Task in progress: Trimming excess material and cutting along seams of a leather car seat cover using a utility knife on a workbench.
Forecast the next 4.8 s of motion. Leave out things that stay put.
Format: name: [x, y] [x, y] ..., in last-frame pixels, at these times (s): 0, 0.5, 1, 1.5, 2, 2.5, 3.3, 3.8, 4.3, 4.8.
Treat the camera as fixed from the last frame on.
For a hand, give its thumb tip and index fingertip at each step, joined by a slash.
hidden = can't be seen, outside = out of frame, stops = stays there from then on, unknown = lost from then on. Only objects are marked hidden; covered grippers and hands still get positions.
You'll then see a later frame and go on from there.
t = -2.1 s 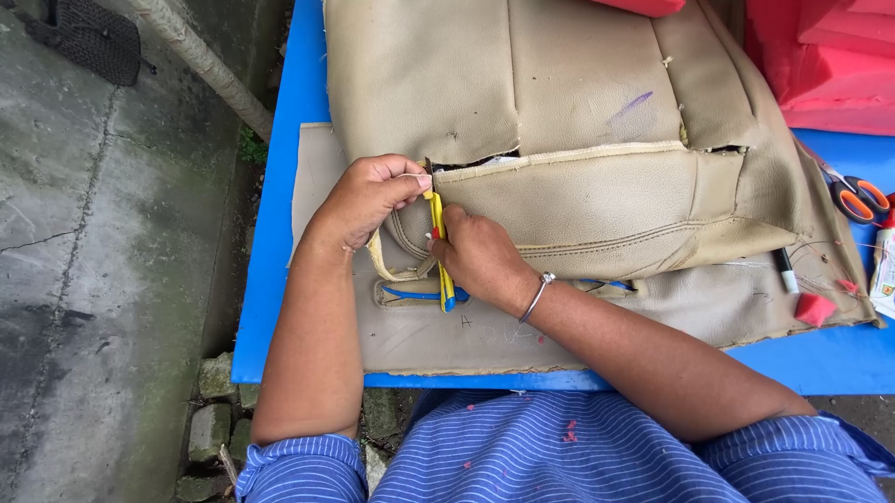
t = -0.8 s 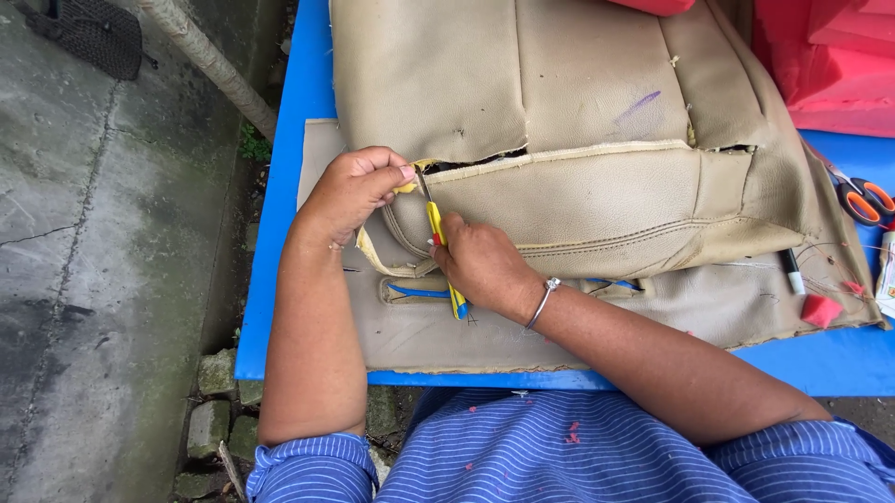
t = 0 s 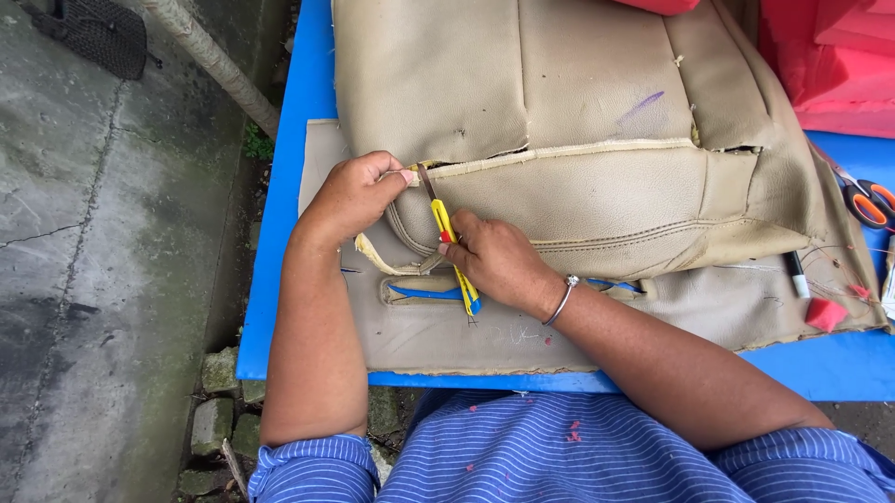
yellow utility knife: [449, 240] [434, 236] [455, 218] [485, 211] [474, 225] [473, 234] [441, 226] [452, 232] [438, 242] [429, 233]
beige leather car seat cover: [582, 129] [583, 132] [583, 127] [594, 111] [591, 119] [588, 122] [580, 123] stops
left hand: [402, 178]/[408, 186] [416, 184]/[418, 191] [400, 168]/[406, 176] [435, 162]/[437, 175] [424, 160]/[423, 168] [425, 160]/[423, 170] [411, 162]/[408, 172] [401, 171]/[411, 175] [408, 167]/[407, 176] [408, 168]/[405, 178]
right hand: [447, 241]/[454, 241] [432, 231]/[437, 231] [454, 217]/[461, 218] [480, 216]/[485, 221] [472, 228]/[481, 227] [470, 230]/[476, 228] [440, 225]/[449, 220] [447, 229]/[448, 229] [435, 244]/[438, 241] [424, 237]/[430, 235]

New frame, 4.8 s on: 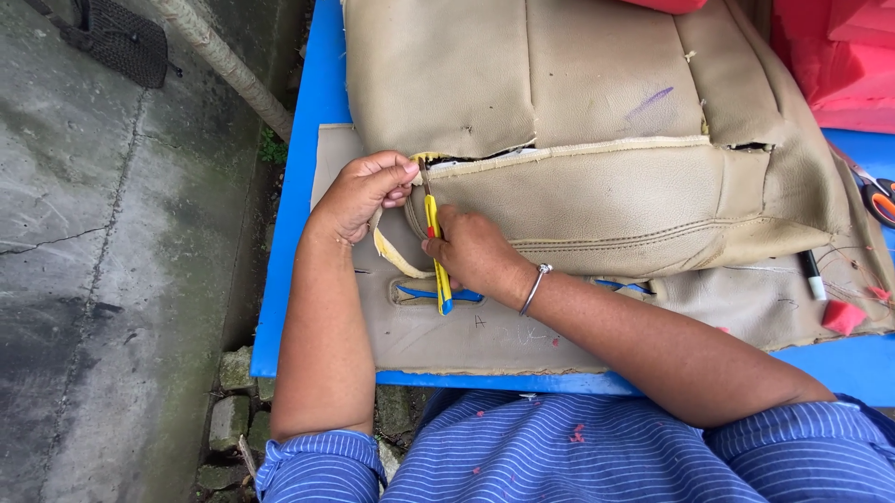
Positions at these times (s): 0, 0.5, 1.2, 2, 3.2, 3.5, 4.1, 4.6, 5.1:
yellow utility knife: [435, 235] [441, 244] [425, 238] [483, 209] [450, 231] [444, 235] [437, 243] [481, 134] [448, 128]
left hand: [414, 171]/[411, 180] [406, 169]/[405, 178] [409, 168]/[408, 179] [410, 147]/[410, 152] [406, 149]/[407, 156] [407, 150]/[408, 158] [408, 155]/[408, 162] [409, 151]/[402, 149] [397, 146]/[396, 143]
right hand: [429, 238]/[436, 236] [438, 245]/[439, 242] [417, 242]/[422, 242] [474, 210]/[463, 217] [434, 239]/[439, 225] [425, 240]/[432, 227] [419, 248]/[425, 250] [485, 138]/[471, 118] [453, 132]/[446, 123]

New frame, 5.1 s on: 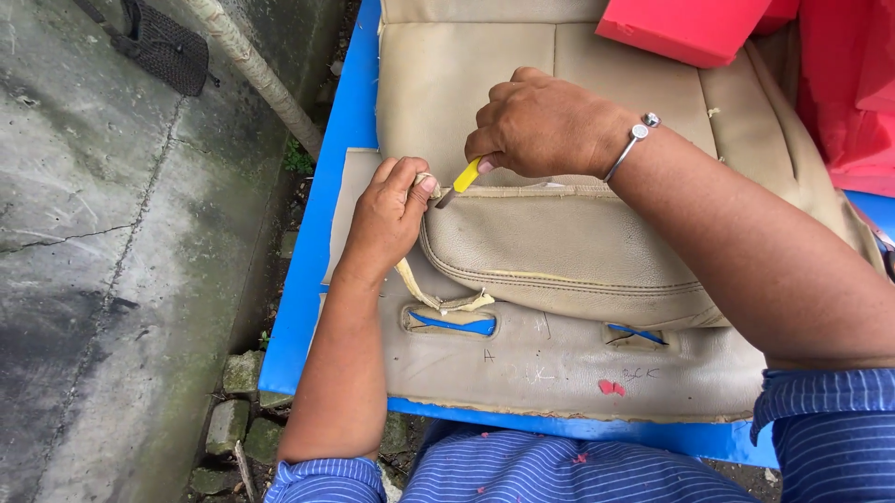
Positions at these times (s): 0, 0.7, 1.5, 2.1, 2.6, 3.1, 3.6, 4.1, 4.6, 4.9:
yellow utility knife: [478, 165] [494, 128] [454, 161] [502, 100] [481, 243] [478, 155] [456, 144] [481, 127] [457, 163] [460, 166]
left hand: [428, 180]/[427, 176] [404, 172]/[405, 177] [419, 180]/[418, 179] [391, 170]/[395, 172] [404, 177]/[410, 180] [404, 171]/[410, 168] [408, 173]/[412, 173] [394, 170]/[401, 171] [397, 178]/[391, 163] [396, 170]/[390, 162]
right hand: [483, 170]/[477, 159] [498, 128]/[494, 121] [463, 157]/[458, 155] [509, 98]/[506, 96] [477, 237]/[466, 233] [512, 145]/[465, 153] [473, 140]/[439, 158] [494, 115]/[467, 132] [457, 165]/[440, 166] [457, 170]/[442, 169]

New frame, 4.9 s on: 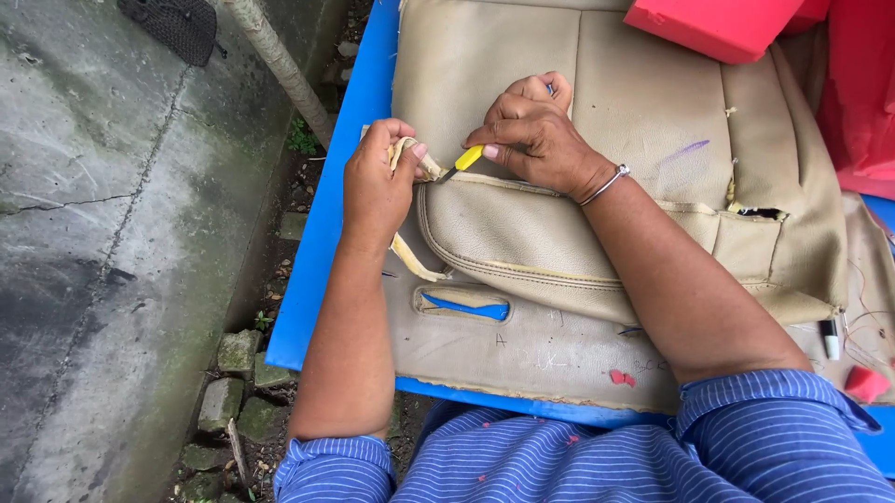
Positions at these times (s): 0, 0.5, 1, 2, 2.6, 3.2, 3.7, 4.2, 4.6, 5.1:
yellow utility knife: [484, 145] [494, 115] [501, 112] [489, 122] [474, 136] [486, 118] [478, 127] [464, 139] [488, 118] [473, 130]
left hand: [419, 145]/[413, 137] [431, 151]/[424, 142] [399, 138]/[420, 128] [390, 133]/[406, 128] [405, 151]/[402, 151] [400, 147]/[397, 150] [398, 140]/[395, 139] [410, 146]/[406, 146] [412, 153]/[408, 152] [384, 134]/[381, 137]
right hand: [481, 149]/[466, 147] [480, 124]/[467, 130] [495, 108]/[482, 108] [474, 130]/[465, 127] [458, 149]/[449, 148] [476, 123]/[460, 123] [459, 140]/[449, 136] [447, 149]/[437, 149] [488, 114]/[459, 123] [464, 130]/[444, 136]

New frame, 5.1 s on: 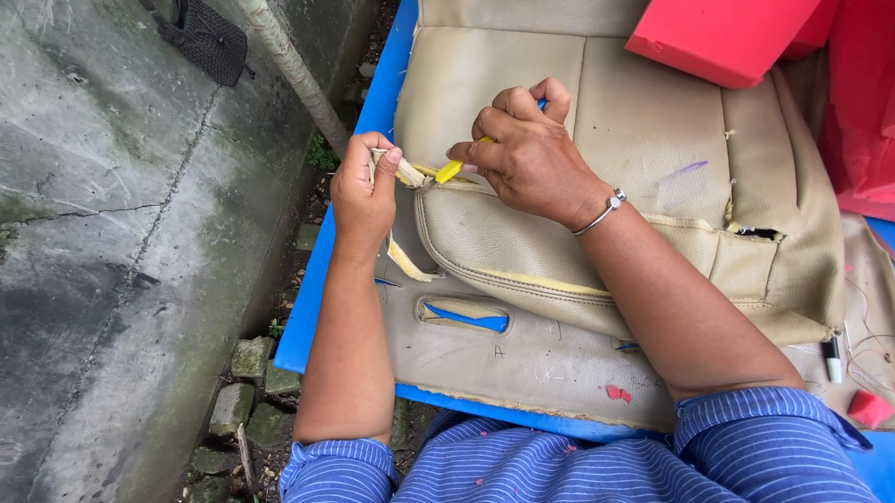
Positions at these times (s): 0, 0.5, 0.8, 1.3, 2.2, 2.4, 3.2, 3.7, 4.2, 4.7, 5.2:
yellow utility knife: [475, 149] [485, 137] [515, 114] [492, 132] [451, 244] [457, 241] [455, 253] [450, 258] [445, 261] [442, 258] [455, 237]
left hand: [393, 152]/[390, 155] [413, 161]/[411, 160] [372, 147]/[374, 149] [412, 201]/[403, 193] [394, 193]/[398, 193] [419, 203]/[412, 216] [412, 217]/[411, 219] [410, 215]/[409, 213] [412, 214]/[411, 213] [416, 220]/[414, 215] [407, 215]/[407, 206]
right hand: [467, 150]/[448, 155] [482, 132]/[456, 138] [507, 112]/[501, 110] [496, 136]/[486, 127] [449, 235]/[447, 232] [453, 229]/[452, 227] [456, 237]/[455, 232] [449, 245]/[452, 238] [442, 256]/[451, 246] [439, 254]/[446, 244] [452, 237]/[458, 230]

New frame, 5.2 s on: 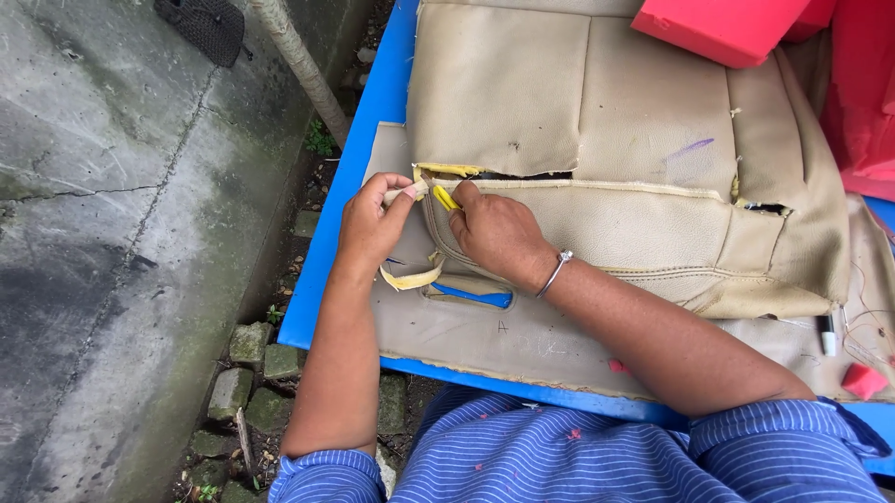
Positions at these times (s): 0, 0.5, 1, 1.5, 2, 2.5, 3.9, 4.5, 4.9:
yellow utility knife: [459, 214] [456, 201] [460, 208] [448, 205] [455, 229] [462, 209] [439, 211] [441, 220] [464, 199]
left hand: [411, 192]/[410, 183] [422, 192]/[419, 190] [421, 195]/[417, 188] [417, 196]/[423, 189] [400, 190]/[401, 183] [416, 195]/[411, 189] [410, 193]/[413, 190] [399, 193]/[401, 191] [401, 197]/[394, 192]
right hand: [456, 214]/[461, 207] [457, 206]/[465, 199] [459, 209]/[466, 204] [452, 207]/[460, 211] [463, 229]/[473, 239] [464, 213]/[471, 210] [445, 210]/[451, 216] [451, 224]/[452, 225] [467, 207]/[472, 200]

